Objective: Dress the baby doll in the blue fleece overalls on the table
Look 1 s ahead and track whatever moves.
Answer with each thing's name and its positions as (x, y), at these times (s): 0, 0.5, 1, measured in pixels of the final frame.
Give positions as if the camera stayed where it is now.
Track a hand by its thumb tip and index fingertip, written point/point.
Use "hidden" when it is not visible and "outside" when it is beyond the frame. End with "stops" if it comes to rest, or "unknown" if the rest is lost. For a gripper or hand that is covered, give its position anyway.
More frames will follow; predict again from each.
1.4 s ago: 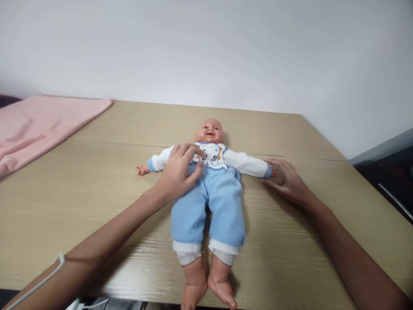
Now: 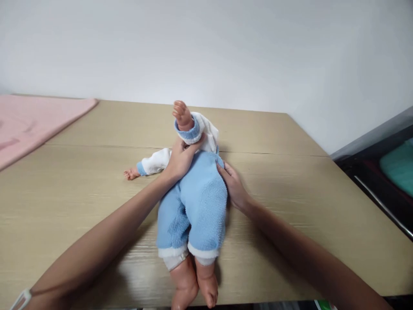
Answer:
baby doll in blue fleece overalls: (196, 183) (187, 173) (176, 172)
left hand: (206, 134)/(202, 132) (170, 120)/(182, 123) unknown
right hand: (215, 163)/(212, 165) (200, 145)/(197, 149) (196, 157)/(194, 163)

